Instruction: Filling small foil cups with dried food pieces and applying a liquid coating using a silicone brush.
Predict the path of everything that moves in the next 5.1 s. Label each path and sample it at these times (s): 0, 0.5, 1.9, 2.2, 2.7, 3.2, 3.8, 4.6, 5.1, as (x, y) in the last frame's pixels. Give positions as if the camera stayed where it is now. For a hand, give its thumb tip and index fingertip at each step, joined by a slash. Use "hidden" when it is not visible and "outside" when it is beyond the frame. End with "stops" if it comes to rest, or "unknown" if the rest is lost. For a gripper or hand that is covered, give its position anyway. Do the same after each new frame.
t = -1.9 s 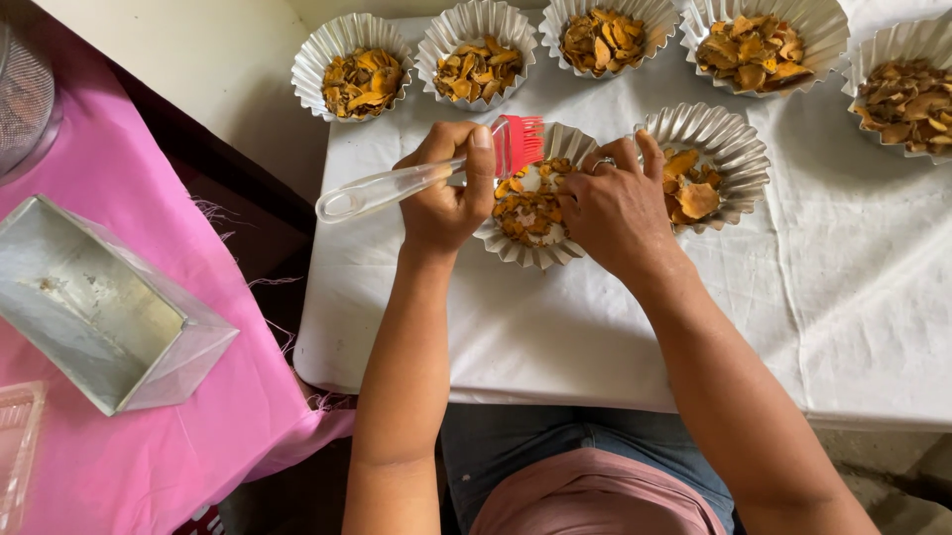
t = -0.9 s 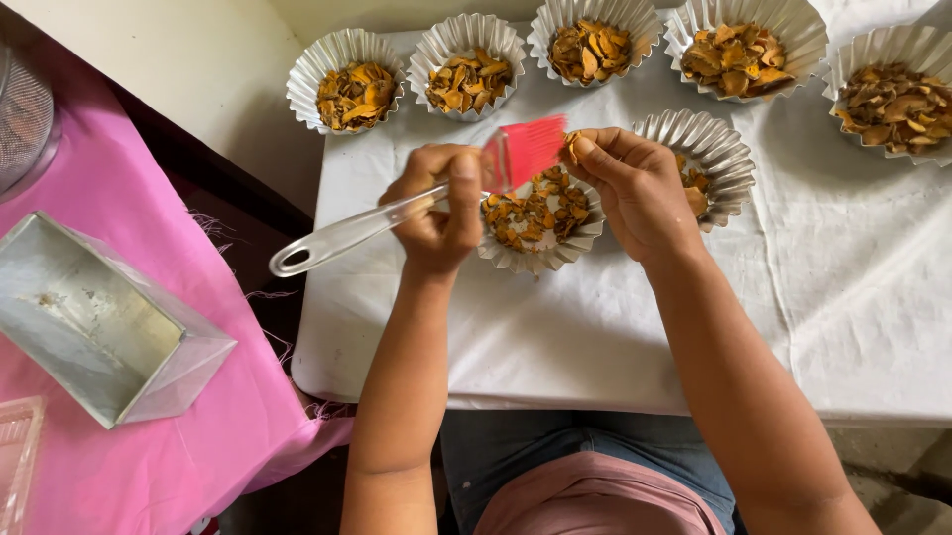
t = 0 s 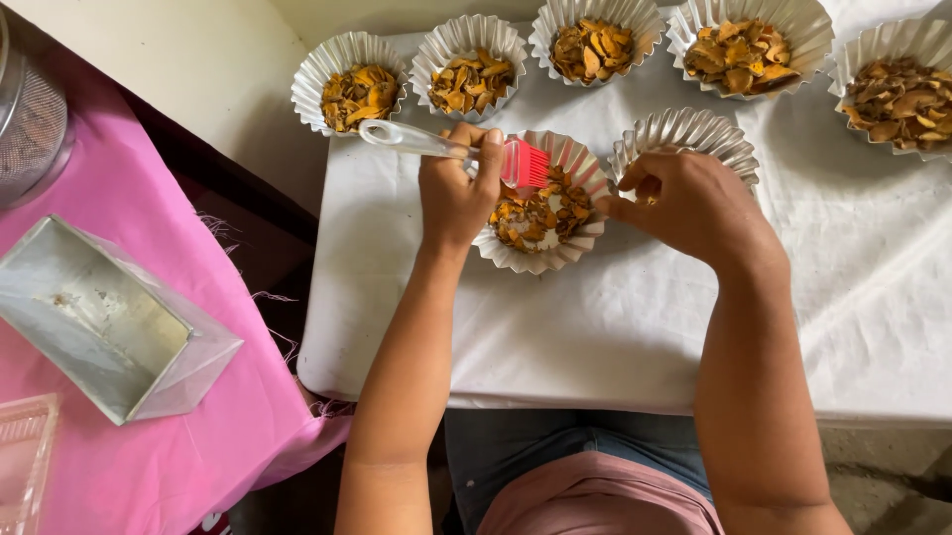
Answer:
red silicone brush with clear handle: (458, 150) (480, 155) (481, 200) (485, 221) (509, 205) (487, 212) (493, 182) (464, 179) (486, 208)
fluted foil cup with small dried bits: (538, 202) (565, 183) stops
fluted foil cup with large dried slices: (684, 169) (723, 152) stops
left hand: (496, 137)/(494, 157) (513, 134)/(516, 141) (522, 162)/(522, 172) (525, 178)/(522, 167) (542, 170)/(538, 184) (527, 166)/(524, 187) (527, 155)/(515, 177) (503, 144)/(502, 164) (526, 165)/(525, 182)
right hand: (599, 206)/(637, 203) (677, 213)/(689, 198) (574, 137)/(578, 142) (579, 148)/(582, 151) (580, 149)/(588, 153) (579, 143)/(590, 153) (718, 151)/(721, 158) (580, 184)/(585, 176) (577, 147)/(579, 139)

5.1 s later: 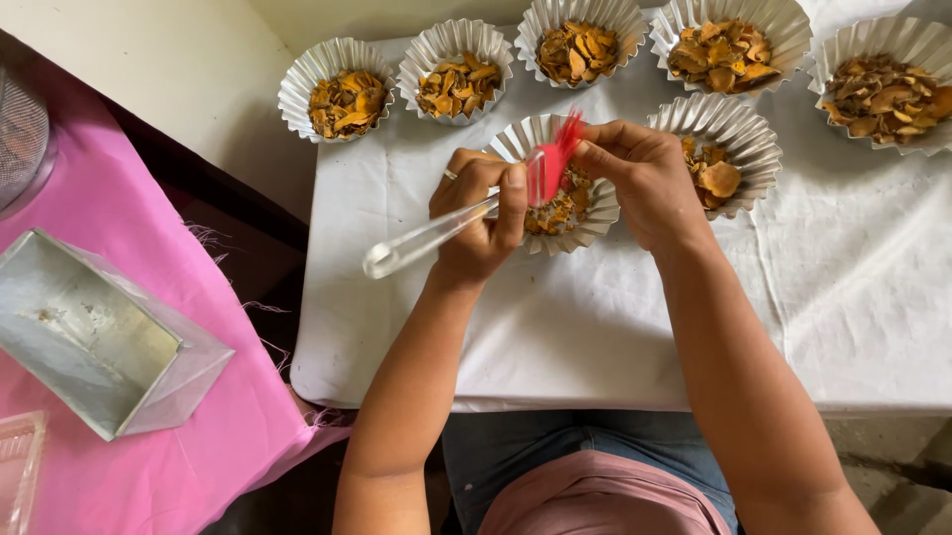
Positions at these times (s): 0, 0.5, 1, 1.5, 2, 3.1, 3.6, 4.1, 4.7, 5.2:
red silicone brush with clear handle: (476, 211) (475, 201) (448, 194) (452, 195) (490, 201) (448, 188) (449, 188) (425, 215) (455, 201) (451, 199)
dried orange food slice: (576, 146) (630, 114) hidden hidden hidden hidden hidden hidden hidden hidden
left hand: (515, 168)/(515, 184) (512, 169)/(502, 193) (487, 153)/(488, 174) (488, 153)/(491, 174) (526, 170)/(522, 186) (486, 148)/(487, 170) (487, 148)/(488, 171) (448, 169)/(465, 164) (493, 161)/(492, 175) (490, 156)/(492, 173)
right hand: (565, 149)/(567, 140) (633, 123)/(629, 111) (601, 185)/(607, 183) (578, 192)/(585, 189) (581, 138)/(588, 140) (552, 199)/(563, 185) (568, 194)/(572, 190) (578, 134)/(576, 118) (710, 113)/(706, 103) (594, 209)/(596, 193)

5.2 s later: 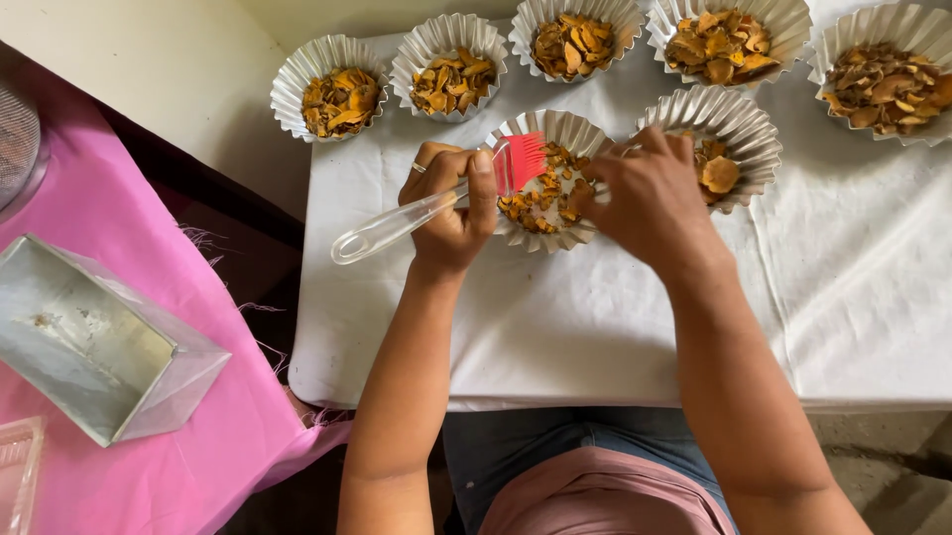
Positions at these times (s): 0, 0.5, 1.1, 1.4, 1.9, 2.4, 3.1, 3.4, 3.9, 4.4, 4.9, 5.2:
red silicone brush with clear handle: (442, 201) (444, 200) (451, 215) (430, 219) (446, 204) (427, 177) (472, 174) (468, 181) (432, 176) (429, 177) (391, 209) (445, 210)
dried orange food slice: hidden hidden (565, 134) (570, 127) (672, 102) hidden hidden hidden hidden hidden hidden hidden
left hand: (481, 156)/(483, 173) (483, 155)/(484, 175) (488, 169)/(496, 174) (459, 171)/(470, 170) (484, 164)/(487, 176) (462, 145)/(462, 171) (505, 161)/(495, 187) (507, 155)/(498, 179) (475, 140)/(473, 171) (473, 140)/(471, 170) (410, 159)/(431, 178) (484, 163)/(484, 188)
right hand: (589, 206)/(591, 190) (576, 203)/(582, 198) (569, 140)/(568, 136) (581, 128)/(582, 126) (675, 109)/(680, 114) (561, 191)/(567, 167) (588, 154)/(572, 151) (587, 154)/(583, 145) (562, 204)/(581, 195) (562, 199)/(563, 190) (570, 149)/(569, 138) (573, 143)/(572, 134)

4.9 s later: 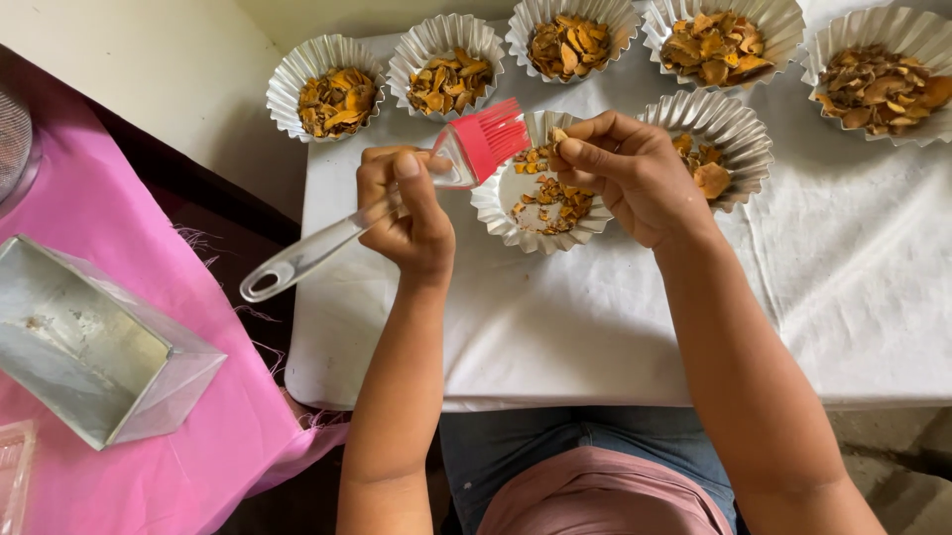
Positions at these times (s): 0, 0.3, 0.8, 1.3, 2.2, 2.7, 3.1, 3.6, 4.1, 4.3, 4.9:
red silicone brush with clear handle: (390, 207) (444, 207) (453, 200) (445, 174) (443, 171) (434, 176) (408, 210) (453, 214) (511, 187) (483, 179) (448, 162)
dried orange food slice: (556, 137) (561, 136) (563, 123) (580, 120) hidden hidden hidden hidden hidden hidden hidden
dried orange food slice: hidden hidden hidden hidden hidden hidden (573, 129) (573, 122) (696, 97) hidden hidden
left hand: (408, 157)/(430, 176) (483, 161)/(483, 186) (493, 161)/(488, 188) (484, 147)/(477, 175) (479, 139)/(477, 171) (470, 140)/(475, 168) (433, 169)/(446, 177) (490, 169)/(493, 176) (547, 181)/(534, 192) (528, 163)/(519, 175) (490, 150)/(478, 189)
right hand: (568, 147)/(567, 137) (571, 142)/(570, 132) (571, 133)/(574, 125) (586, 136)/(590, 124) (578, 215)/(586, 204) (563, 180)/(557, 177) (581, 138)/(576, 121) (574, 132)/(573, 120) (702, 108)/(691, 91) (721, 124)/(696, 103) (620, 137)/(614, 117)

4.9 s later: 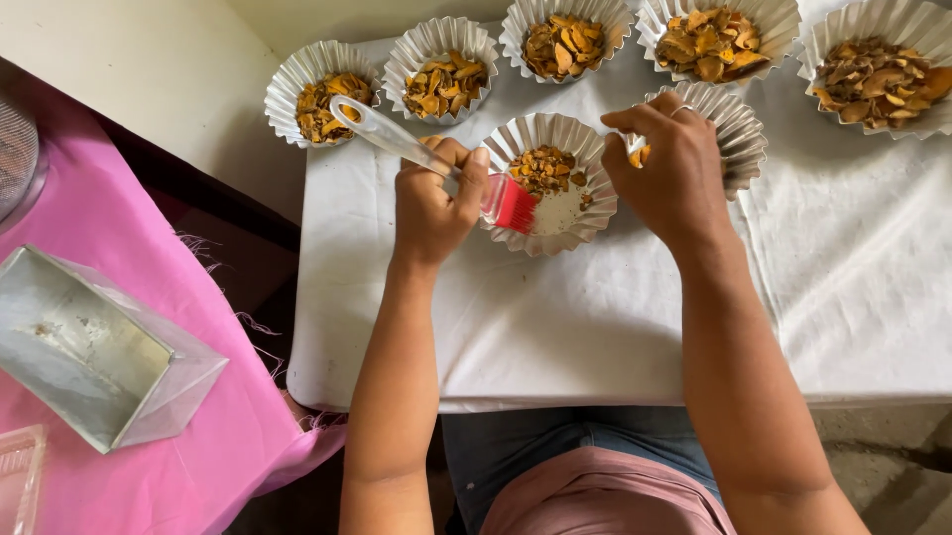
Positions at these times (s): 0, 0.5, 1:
red silicone brush with clear handle: (439, 166) (445, 172) (472, 174)
left hand: (479, 154)/(470, 193) (493, 150)/(483, 173) (528, 161)/(515, 167)
right hand: (612, 138)/(606, 118) (598, 156)/(591, 137) (612, 169)/(594, 143)

